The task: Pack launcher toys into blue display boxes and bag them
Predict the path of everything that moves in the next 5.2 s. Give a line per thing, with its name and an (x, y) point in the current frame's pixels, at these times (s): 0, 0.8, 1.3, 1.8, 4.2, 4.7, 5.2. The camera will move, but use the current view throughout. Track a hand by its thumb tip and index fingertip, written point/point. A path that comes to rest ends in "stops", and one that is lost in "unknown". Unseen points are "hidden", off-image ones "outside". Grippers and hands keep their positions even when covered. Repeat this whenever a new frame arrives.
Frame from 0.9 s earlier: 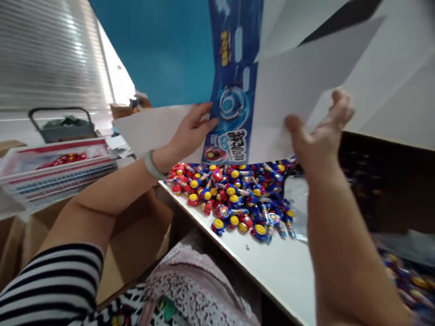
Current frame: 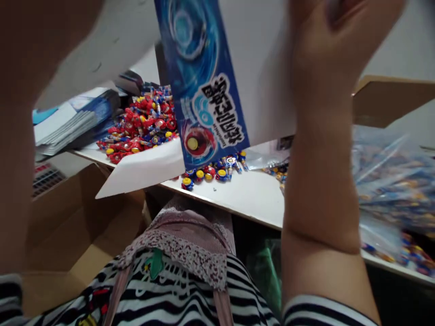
blue cardboard display box: (217, 91) (420, 166) (393, 210) (363, 209) (284, 163) (281, 158) (277, 151)
right hand: outside/(281, 9) (357, 125)/(363, 143) outside (337, 223)/(330, 214) (334, 189)/(299, 178) (305, 199)/(307, 188) (298, 181)/(323, 176)

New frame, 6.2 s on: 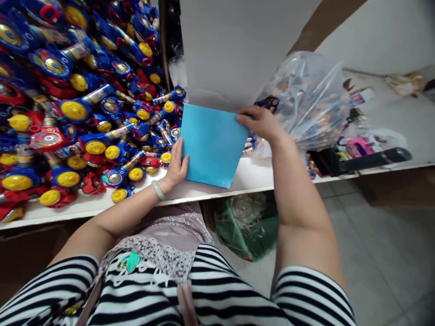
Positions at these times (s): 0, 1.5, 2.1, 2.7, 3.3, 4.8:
blue cardboard display box: (214, 138) (214, 145) stops
left hand: (187, 160)/(182, 141) (199, 160)/(199, 158) (118, 181)/(105, 166) (118, 172)/(125, 159) (117, 178)/(117, 172) (70, 160)/(72, 160)
right hand: (236, 120)/(234, 118) (217, 146)/(217, 137) (147, 171)/(143, 167) (125, 172)/(112, 145) (154, 151)/(156, 134) (183, 144)/(188, 128)

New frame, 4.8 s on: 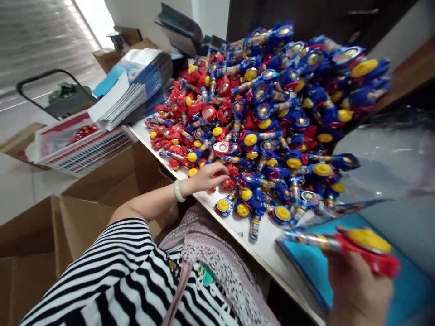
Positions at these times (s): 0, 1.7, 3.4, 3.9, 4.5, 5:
blue cardboard display box: (353, 263) (353, 263) (383, 289) (399, 313) (346, 292) (348, 270)
red launcher toy: (360, 248) (379, 232) (361, 220) stops
red launcher toy: hidden hidden (371, 256) (347, 236) stops
right hand: (341, 243)/(358, 229) (361, 233)/(394, 223) (361, 258)/(377, 245) outside outside (402, 309)/(399, 300)

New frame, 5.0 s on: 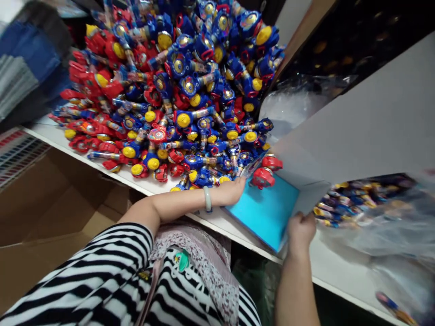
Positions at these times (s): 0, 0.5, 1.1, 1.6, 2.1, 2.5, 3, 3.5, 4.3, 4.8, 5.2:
blue launcher toy: hidden hidden (242, 122) (279, 202) (319, 190) (296, 181) (297, 182) (295, 184) (283, 179) stops
blue launcher toy: (184, 119) (183, 120) (180, 102) (248, 210) (252, 180) (255, 178) (256, 178) (256, 177) (294, 198) (291, 194) (279, 194)
left hand: (237, 193)/(244, 179) (175, 128)/(184, 106) (183, 109)/(183, 91) (258, 223)/(257, 207) (260, 181)/(256, 173) (262, 185)/(258, 175) (265, 184)/(261, 172) (263, 185)/(260, 173) (258, 182)/(270, 176) (256, 181)/(269, 179) (257, 182)/(274, 173)
right hand: (295, 214)/(296, 209) (253, 174)/(252, 165) (231, 128)/(244, 116) (261, 202)/(282, 182) (304, 189)/(329, 180) (287, 185)/(297, 169) (288, 184)/(299, 168) (283, 185)/(293, 170) (283, 200)/(298, 189) (277, 199)/(289, 186) (268, 199)/(281, 187)

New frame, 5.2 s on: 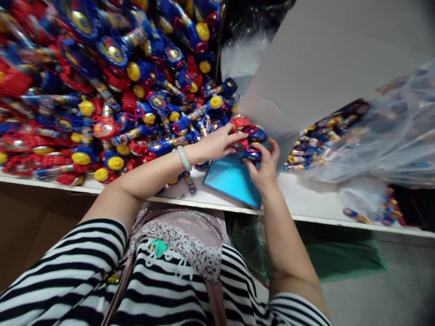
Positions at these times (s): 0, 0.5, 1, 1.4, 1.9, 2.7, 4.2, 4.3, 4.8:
blue launcher toy: hidden (184, 121) (347, 125) (290, 142) (276, 146) (277, 140) stops
blue launcher toy: hidden hidden hidden (167, 139) (216, 165) (301, 163) (274, 157) stops
left hand: (230, 147)/(244, 133) (178, 126)/(181, 119) (170, 171)/(187, 164) (168, 147)/(171, 131) (218, 165)/(223, 156) (255, 162)/(264, 149) (139, 168)/(141, 170) (122, 161)/(124, 161) (114, 127)/(99, 116)
right hand: (245, 161)/(254, 145) (182, 104)/(181, 100) (324, 132)/(358, 93) (282, 146)/(292, 131) (272, 150)/(273, 135) (292, 166)/(310, 150) (178, 174)/(175, 173) (168, 177)/(166, 176) (129, 143)/(124, 125)

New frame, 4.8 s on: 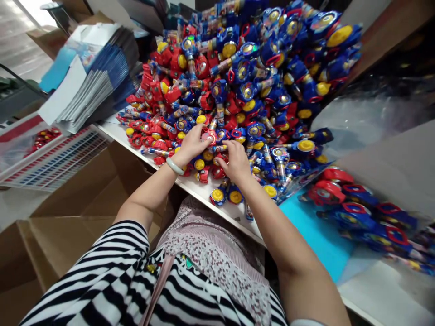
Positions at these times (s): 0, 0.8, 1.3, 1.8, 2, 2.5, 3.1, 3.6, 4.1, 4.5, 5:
red launcher toy: (209, 137) (204, 136) (359, 230) (332, 217) (325, 218) (327, 215) (334, 219) (323, 211) (316, 213) stops
red launcher toy: hidden hidden hidden hidden hidden (208, 172) (243, 172) (263, 182) (294, 235) (360, 245) (359, 248)
blue launcher toy: hidden hidden hidden hidden hidden hidden (257, 191) (257, 191) (257, 191) (244, 178) (253, 181)
left hand: (211, 140)/(206, 129) (194, 178)/(208, 175) (199, 179)/(210, 177) (201, 178)/(208, 178) (202, 184)/(214, 181) (204, 181)/(211, 167) (250, 190)/(242, 179) (263, 200)/(273, 194) (283, 256)/(278, 257) (243, 188)/(253, 178) (256, 183)/(257, 171)
right hand: (218, 157)/(221, 142) (203, 136)/(198, 128) (359, 234)/(393, 220) (335, 228)/(344, 209) (330, 228)/(337, 209) (326, 223)/(332, 204) (320, 222)/(351, 210) (306, 217)/(325, 202) (286, 245)/(301, 216) (350, 247)/(391, 245) (342, 248)/(370, 240)

